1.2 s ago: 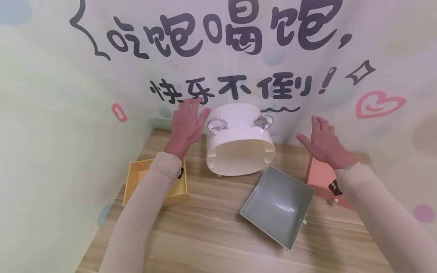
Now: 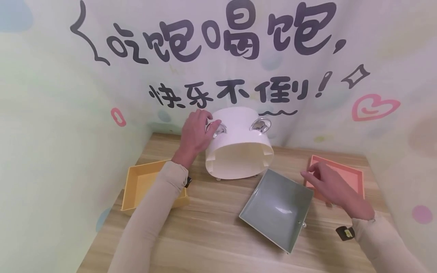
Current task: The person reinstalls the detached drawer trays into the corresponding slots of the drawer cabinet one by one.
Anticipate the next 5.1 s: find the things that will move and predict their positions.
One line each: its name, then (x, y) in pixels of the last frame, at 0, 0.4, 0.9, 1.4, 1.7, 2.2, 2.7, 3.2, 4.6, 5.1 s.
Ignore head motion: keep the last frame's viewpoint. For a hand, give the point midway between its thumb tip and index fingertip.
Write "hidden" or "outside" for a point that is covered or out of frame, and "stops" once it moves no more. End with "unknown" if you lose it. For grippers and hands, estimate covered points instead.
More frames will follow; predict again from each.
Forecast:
left hand: (214, 120) (216, 124) (216, 124) (216, 123) (216, 123) (216, 123) (215, 123) (215, 123) (220, 128) (220, 127)
right hand: (304, 174) (307, 185) (310, 197) (310, 211) (306, 217) (300, 224) (297, 227) (296, 226) (294, 225) (291, 227)

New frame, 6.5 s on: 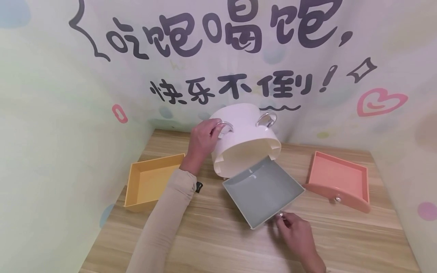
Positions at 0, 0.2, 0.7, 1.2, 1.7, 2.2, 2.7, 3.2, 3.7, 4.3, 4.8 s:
gray drawer tray: (263, 192) (262, 192) (260, 190) (259, 189) (258, 187) (257, 183) (255, 180) (253, 177) (253, 177) (251, 173) (250, 171)
right hand: (277, 217) (276, 217) (271, 219) (269, 217) (266, 214) (263, 211) (260, 208) (258, 203) (258, 202) (255, 198) (254, 196)

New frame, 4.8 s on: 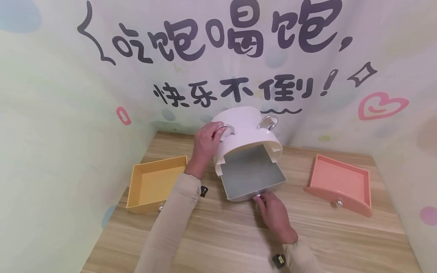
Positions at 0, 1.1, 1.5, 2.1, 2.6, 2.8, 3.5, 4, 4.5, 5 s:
right hand: (256, 198) (252, 191) (251, 190) (250, 187) stops

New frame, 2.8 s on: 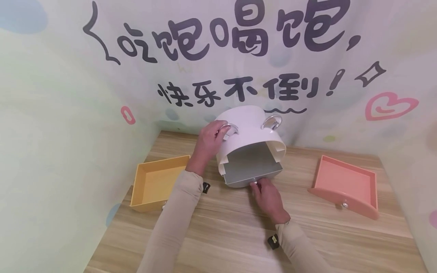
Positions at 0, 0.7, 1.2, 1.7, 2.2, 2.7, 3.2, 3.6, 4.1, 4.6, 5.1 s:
left hand: (228, 126) (228, 127) (231, 125) (232, 126) (233, 127) (233, 127) (233, 128) (233, 127) (230, 127) (220, 129) (206, 144)
right hand: (254, 185) (253, 185) (253, 186) (253, 187) (254, 185) (253, 183) (252, 181) (252, 181) (254, 181) (275, 170) (292, 154)

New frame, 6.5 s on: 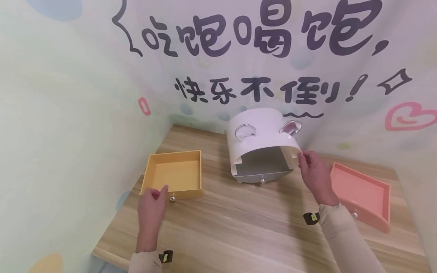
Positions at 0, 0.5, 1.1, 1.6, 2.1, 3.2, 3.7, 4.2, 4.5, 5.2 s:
yellow drawer tray: (173, 175) (173, 175) (172, 176) (174, 176) (180, 174) (189, 175) stops
left hand: (164, 191) (175, 199) (177, 201) (176, 200) (178, 201) (180, 197) (180, 197) (181, 197) (180, 196) (177, 195)
right hand: (299, 155) (301, 154) (304, 162) (304, 162) (303, 162) (298, 167) (295, 166) (300, 148) (298, 135) (295, 124)

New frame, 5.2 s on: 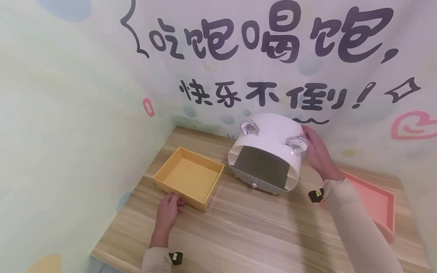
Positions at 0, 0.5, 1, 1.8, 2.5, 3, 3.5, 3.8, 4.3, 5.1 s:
yellow drawer tray: (190, 178) (189, 179) (189, 181) (202, 177) (219, 179) (225, 179) (228, 179) (229, 179) (231, 180) (233, 180)
left hand: (179, 197) (177, 198) (174, 200) (183, 194) (197, 192) (203, 192) (205, 194) (205, 195) (208, 196) (210, 199)
right hand: (300, 129) (301, 135) (305, 138) (303, 144) stops

